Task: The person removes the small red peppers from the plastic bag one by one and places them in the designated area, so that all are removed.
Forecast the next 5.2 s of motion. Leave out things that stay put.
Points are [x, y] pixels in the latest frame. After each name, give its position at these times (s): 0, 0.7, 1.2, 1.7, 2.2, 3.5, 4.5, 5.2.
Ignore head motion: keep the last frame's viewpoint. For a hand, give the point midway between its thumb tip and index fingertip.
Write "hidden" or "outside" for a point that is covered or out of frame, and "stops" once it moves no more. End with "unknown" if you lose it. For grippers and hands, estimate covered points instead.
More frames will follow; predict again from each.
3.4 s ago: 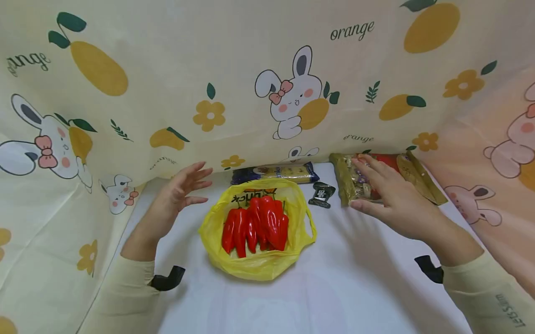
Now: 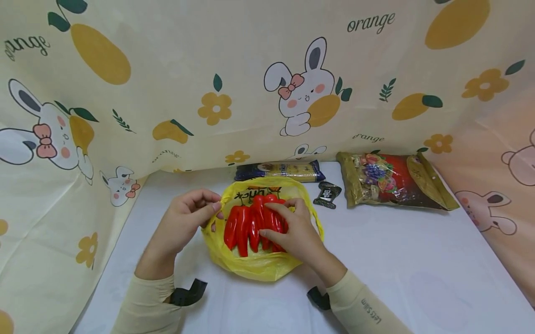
small red pepper: [273, 218] [274, 218] [274, 220] [289, 219] [310, 220] [339, 250] [334, 250] [328, 250]
right hand: [268, 218] [275, 215] [275, 217] [288, 212] [316, 209] [341, 237] [338, 237] [334, 237]

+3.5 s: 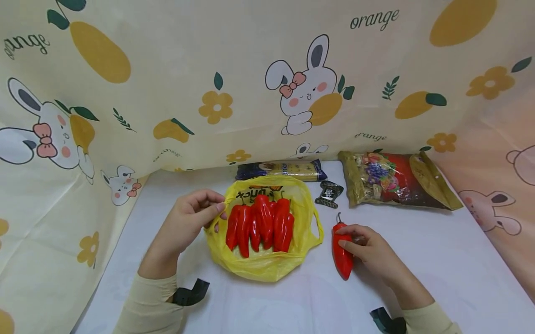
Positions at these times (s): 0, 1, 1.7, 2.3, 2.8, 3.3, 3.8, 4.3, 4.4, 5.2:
small red pepper: [342, 250] [337, 250] [331, 250] [330, 251] [325, 260] stops
right hand: [343, 237] [340, 237] [336, 237] [340, 231] [344, 225] [332, 223] [318, 216] [300, 211] [297, 208] [280, 210]

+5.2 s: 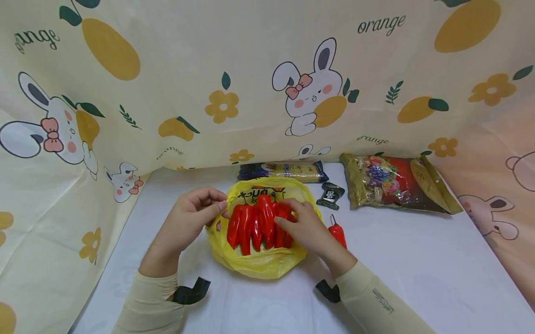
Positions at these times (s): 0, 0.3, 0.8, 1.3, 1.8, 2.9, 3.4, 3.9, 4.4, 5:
small red pepper: [283, 223] [281, 223] [282, 224] [284, 224] [288, 223] [325, 233] [354, 237] [359, 250] [353, 251] [349, 250]
right hand: [282, 210] [280, 212] [282, 214] [286, 212] [292, 209] [329, 218] [357, 219] [358, 234] [353, 236] [351, 234]

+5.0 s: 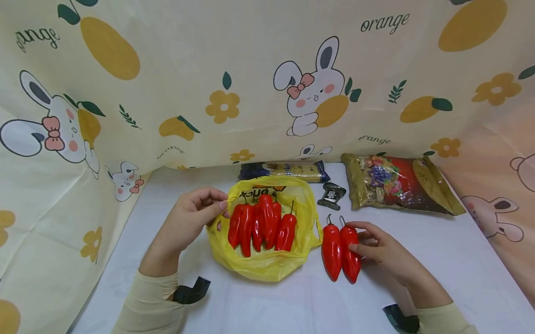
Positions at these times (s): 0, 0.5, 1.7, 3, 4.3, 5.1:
small red pepper: [267, 218] [267, 218] [267, 218] [267, 220] [274, 232] [296, 237]
right hand: [352, 235] [363, 220] [322, 211] [265, 205] [270, 220] [297, 226]

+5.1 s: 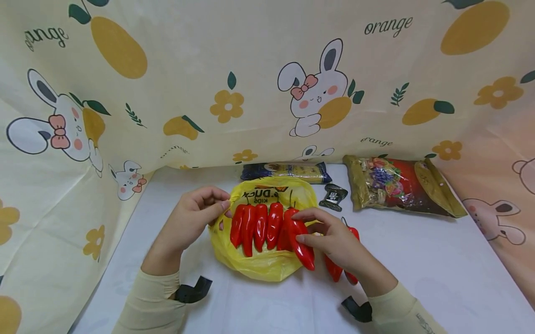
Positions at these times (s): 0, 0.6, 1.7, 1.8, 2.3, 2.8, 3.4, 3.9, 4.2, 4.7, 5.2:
small red pepper: [298, 238] [322, 246] [373, 243] [373, 249] [370, 253] [369, 253] [369, 254] [373, 253] stops
right hand: [300, 226] [322, 232] [374, 230] [373, 233] [372, 238] [373, 241] [375, 237] [378, 231] [380, 221] [359, 221] [332, 220]

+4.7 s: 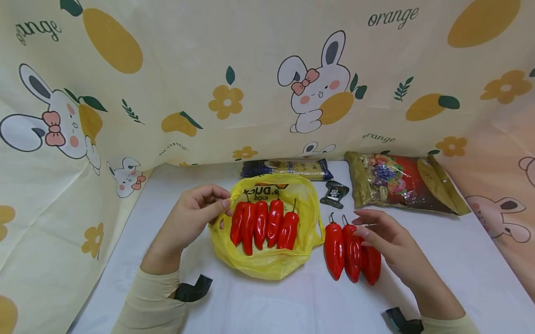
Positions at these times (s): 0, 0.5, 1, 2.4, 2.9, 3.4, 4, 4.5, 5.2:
right hand: [361, 220] [333, 218] [311, 208] [283, 226] [282, 227] [282, 226] [284, 226] [286, 218] [299, 218]

